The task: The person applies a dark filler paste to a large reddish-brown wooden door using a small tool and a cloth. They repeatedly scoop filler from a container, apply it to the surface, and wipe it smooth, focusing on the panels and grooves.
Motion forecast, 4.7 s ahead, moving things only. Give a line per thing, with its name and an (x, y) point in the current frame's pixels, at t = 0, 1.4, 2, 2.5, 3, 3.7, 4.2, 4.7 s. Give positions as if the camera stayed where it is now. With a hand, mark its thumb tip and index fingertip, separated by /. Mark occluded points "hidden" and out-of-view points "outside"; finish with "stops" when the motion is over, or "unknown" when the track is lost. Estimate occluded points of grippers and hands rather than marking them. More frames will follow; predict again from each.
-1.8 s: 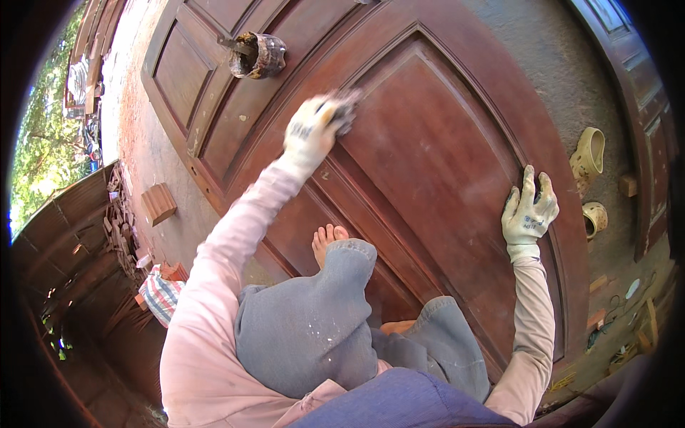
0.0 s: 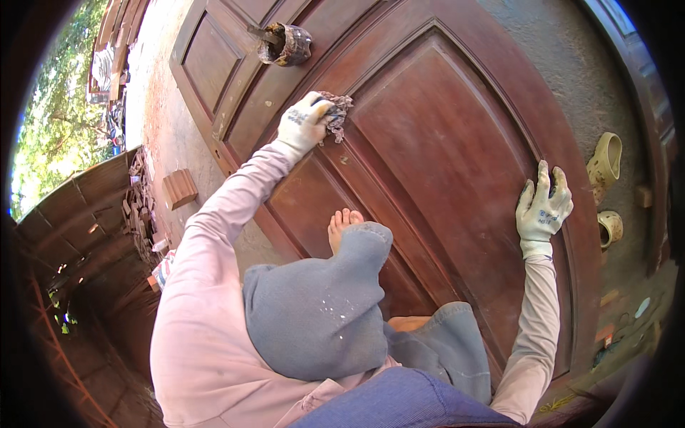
stained crumpled cloth rag: (336, 113) (384, 167) (370, 159) (359, 123) (366, 131) (388, 181) (434, 254) (387, 158)
left hand: (332, 117)/(337, 104) (377, 170)/(381, 158) (308, 90)/(304, 85) (316, 85)/(310, 82) (315, 81)/(305, 77) (306, 81)/(298, 80) (302, 80)/(296, 78) (307, 63)/(301, 65)
right hand: (531, 181)/(543, 161) (398, 190)/(391, 167) (386, 177)/(378, 162) (364, 145)/(360, 133) (366, 151)/(363, 143) (381, 201)/(380, 190) (434, 270)/(433, 262) (384, 162)/(389, 149)

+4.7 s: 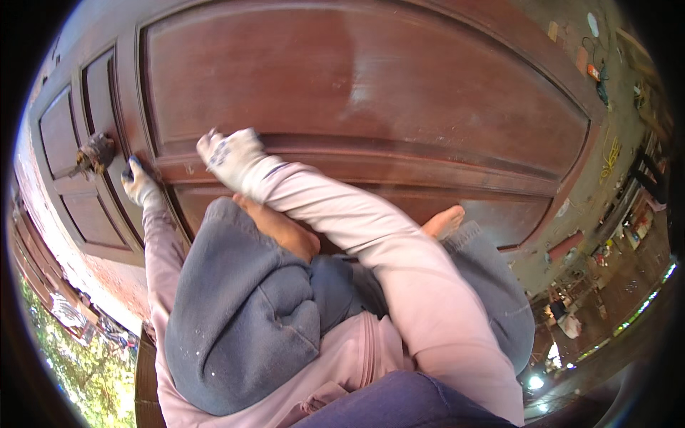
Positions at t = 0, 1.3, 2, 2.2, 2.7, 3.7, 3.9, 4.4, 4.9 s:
stained crumpled cloth rag: (211, 144) (322, 153) (421, 154) (501, 162) (489, 155) (509, 157) (410, 140) (484, 141) (505, 154)
left hand: (132, 157)/(133, 162) (299, 158)/(323, 145) (419, 157)/(424, 148) (499, 159)/(501, 152) (486, 162)/(492, 154) (504, 156)/(509, 152) (408, 139)/(419, 131) (480, 143)/(484, 139) (505, 150)/(504, 144)
right hand: (212, 149)/(205, 138) (498, 200)/(513, 195) (489, 195)/(506, 193) (491, 189)/(507, 188) (489, 196)/(503, 195) stops

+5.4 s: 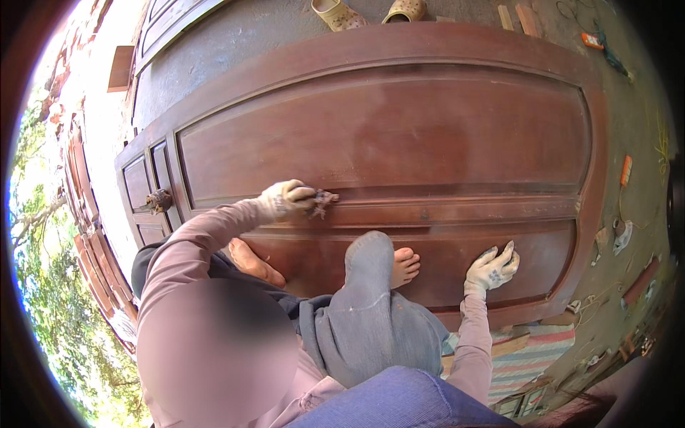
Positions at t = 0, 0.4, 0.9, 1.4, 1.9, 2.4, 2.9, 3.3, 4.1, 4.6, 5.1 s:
stained crumpled cloth rag: (319, 201) (497, 199) (410, 174) (558, 272) (568, 208) (565, 224) (566, 222) (556, 288) (572, 240) (568, 210) (556, 270)
left hand: (304, 210)/(315, 204) (477, 213)/(473, 209) (389, 172)/(398, 159) (531, 163)/(544, 151) (512, 114)/(525, 97) (512, 120)/(528, 103) (515, 117)/(529, 100) (515, 122)/(529, 105) (514, 120)/(528, 101) (523, 119)/(533, 98) (523, 121)/(532, 100)
right hand: (496, 247)/(514, 240) (491, 247)/(510, 240) (382, 204)/(431, 182) (554, 275)/(563, 278) (565, 205)/(570, 203) (564, 235)/(568, 221) (566, 235)/(567, 226) (560, 293)/(566, 287) (573, 247)/(572, 237) (573, 217)/(572, 211) (561, 273)/(564, 269)

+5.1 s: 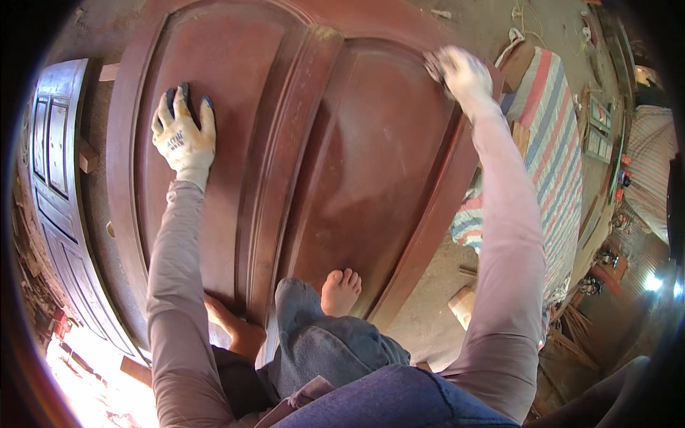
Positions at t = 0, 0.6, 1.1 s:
stained crumpled cloth rag: (437, 67) (455, 110) (452, 107)
right hand: (444, 61)/(441, 54) (454, 114)/(456, 112) (448, 120)/(450, 111)

